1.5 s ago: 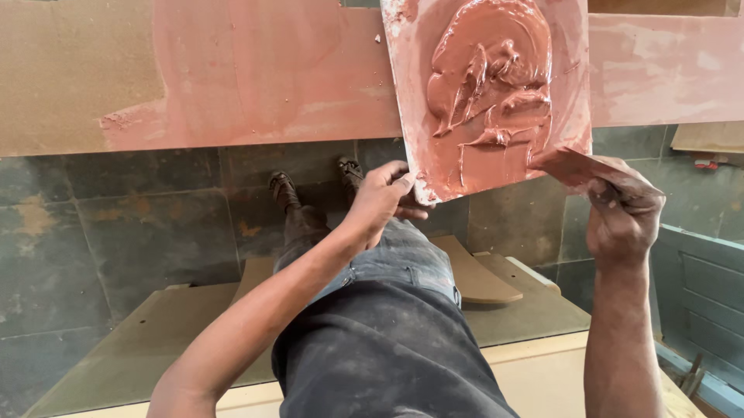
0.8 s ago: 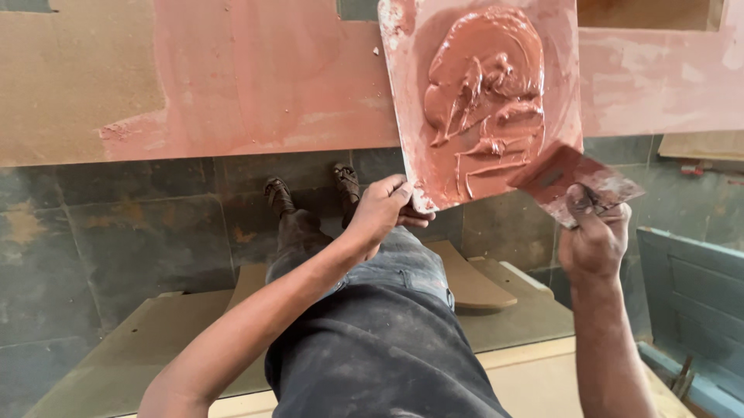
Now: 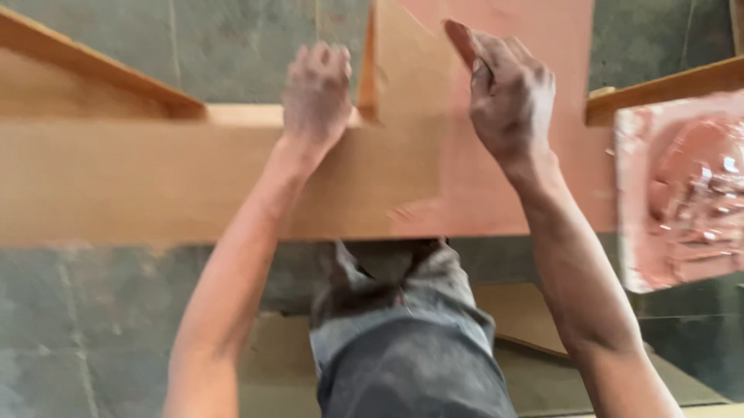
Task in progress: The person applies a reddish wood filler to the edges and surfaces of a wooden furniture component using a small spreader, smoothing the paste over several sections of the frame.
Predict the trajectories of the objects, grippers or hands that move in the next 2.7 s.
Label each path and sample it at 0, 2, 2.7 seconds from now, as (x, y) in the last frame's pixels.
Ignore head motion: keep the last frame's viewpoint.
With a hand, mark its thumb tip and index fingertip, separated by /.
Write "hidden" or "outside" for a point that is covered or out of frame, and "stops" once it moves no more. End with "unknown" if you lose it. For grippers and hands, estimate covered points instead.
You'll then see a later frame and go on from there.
flat metal spreader smeared with red filler: (465, 46) (466, 24) (378, 94)
left hand: (339, 73)/(342, 65) (318, 108)/(335, 71) (305, 95)/(324, 61)
right hand: (483, 58)/(481, 39) (473, 23)/(449, 8) (389, 125)/(392, 93)

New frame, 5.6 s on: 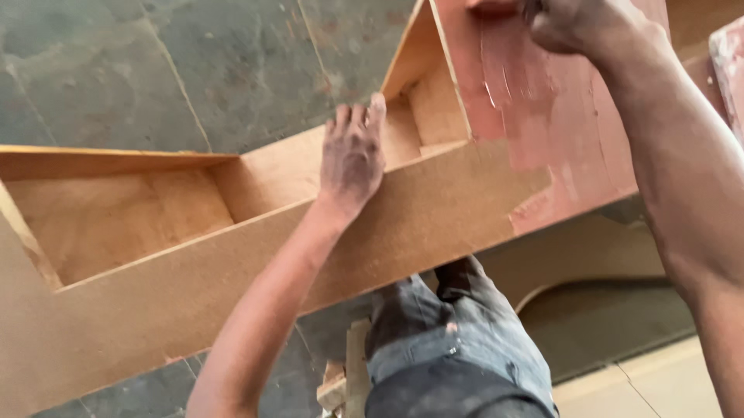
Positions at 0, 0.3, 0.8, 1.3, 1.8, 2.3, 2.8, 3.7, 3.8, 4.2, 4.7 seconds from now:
flat metal spreader smeared with red filler: (498, 7) (484, 165) (496, 228) (554, 5) (571, 188) (535, 128) (479, 45) (574, 135) (580, 142) (631, 108) (516, 62)
left hand: (367, 136)/(374, 97) (365, 131)/(374, 93) (366, 127)/(374, 88) (369, 126)/(373, 94) (373, 116)/(371, 87) (375, 117)/(374, 92) (372, 126)/(376, 88) (455, 146)/(464, 131) (443, 158)/(479, 130) (439, 119)/(549, 129) (394, 125)/(404, 89)
right hand: (519, 16)/(499, 9) (515, 191)/(478, 156) (521, 253)/(494, 216) (596, 25)/(535, 16) (591, 212)/(569, 180) (571, 136)/(549, 112) (510, 38)/(460, 30) (582, 150)/(577, 136) (576, 152)/(574, 141) (660, 105)/(654, 109) (552, 71)/(519, 60)

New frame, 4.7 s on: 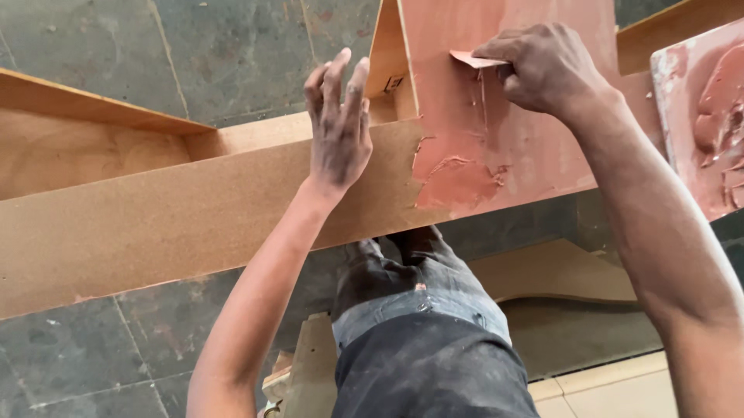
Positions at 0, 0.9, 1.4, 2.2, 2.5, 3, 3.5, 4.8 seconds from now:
flat metal spreader smeared with red filler: (481, 58) (480, 166) (539, 134) (413, 248) (524, 214) (523, 251) (532, 173) (537, 24)
left hand: (357, 102)/(367, 65) (376, 99)/(372, 63) (375, 94)/(374, 66) (370, 94)/(373, 71) (374, 97)/(373, 71) (378, 102)/(377, 77) (380, 105)/(378, 78) (365, 95)/(359, 67)
right hand: (513, 72)/(484, 57) (496, 181)/(485, 157) (537, 131)/(533, 128) (415, 271)/(405, 243) (515, 224)/(517, 215) (522, 261)/(529, 248) (540, 183)/(520, 156) (548, 24)/(536, 15)

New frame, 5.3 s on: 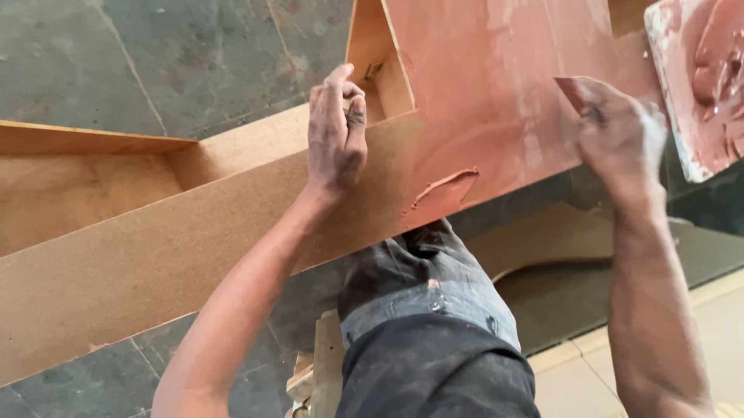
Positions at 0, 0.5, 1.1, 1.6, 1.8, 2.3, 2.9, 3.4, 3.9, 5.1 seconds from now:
flat metal spreader smeared with red filler: (581, 95) (415, 213) (605, 186) (436, 215) (428, 248) outside (688, 166) outside outside outside
left hand: (357, 96)/(348, 63) (364, 93)/(356, 67) (350, 91)/(339, 61) (345, 91)/(336, 63) (340, 89)/(333, 62) (576, 184)/(577, 171) (605, 182)/(616, 148) (622, 166)/(619, 148) stops
right hand: (587, 110)/(574, 85) (432, 230)/(419, 213) (585, 204)/(594, 186) (437, 229)/(429, 205) (436, 264)/(423, 233) outside (712, 177)/(684, 162) outside outside outside

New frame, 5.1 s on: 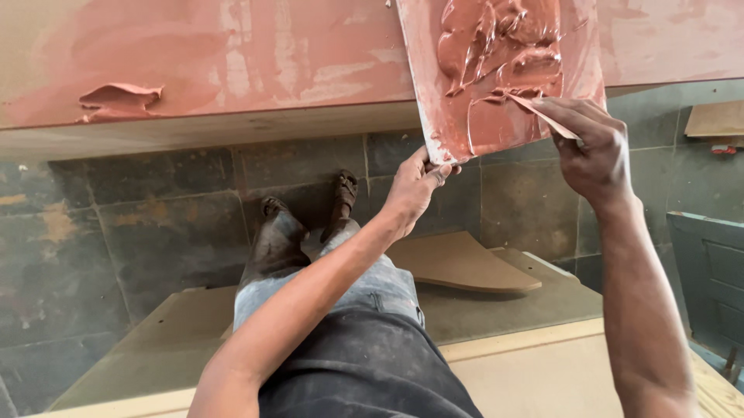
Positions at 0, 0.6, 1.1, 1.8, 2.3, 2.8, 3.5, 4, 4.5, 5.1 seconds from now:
flat metal spreader smeared with red filler: (546, 116) (537, 139) (251, 74) (311, 86) (41, 133) (70, 134) (9, 109) (54, 93) (17, 181) (69, 186)
left hand: (449, 167)/(453, 156) (450, 172)/(449, 158) (252, 153)/(246, 136) outside outside outside outside outside outside outside
right hand: (553, 120)/(539, 100) (542, 154)/(533, 135) (291, 101)/(275, 84) (322, 99)/(309, 73) (65, 153)/(50, 129) (90, 152)/(72, 118) (13, 129)/(8, 113) (63, 107)/(40, 71) (12, 184)/(8, 178) (67, 215)/(69, 195)

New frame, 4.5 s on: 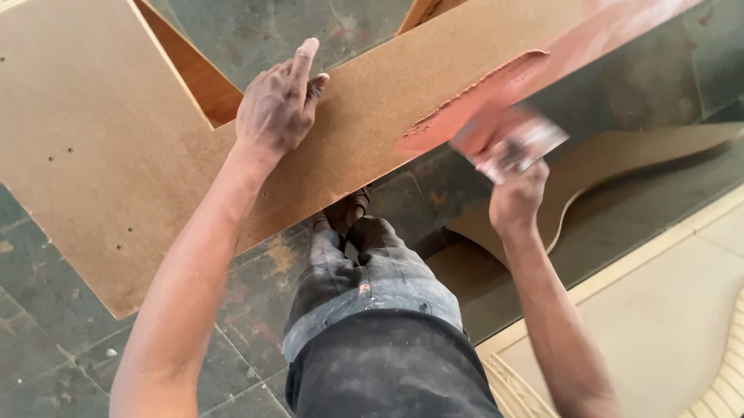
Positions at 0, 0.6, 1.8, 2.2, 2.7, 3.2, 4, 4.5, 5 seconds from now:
flat metal spreader smeared with red filler: (507, 139) (515, 138) (610, 18) (388, 158) (537, 110) outside outside outside outside
left hand: (323, 77)/(308, 39) (323, 82)/(303, 44) (317, 82)/(298, 43) (334, 66)/(315, 25) (339, 67)/(321, 28) (366, 56)/(351, 21) (368, 79)/(363, 35) (371, 85)/(360, 37) (366, 91)/(357, 36)
right hand: (493, 147)/(497, 140) (518, 162)/(517, 145) (605, 24)/(577, 14) (414, 176)/(389, 149) (528, 109)/(549, 87) outside outside outside outside

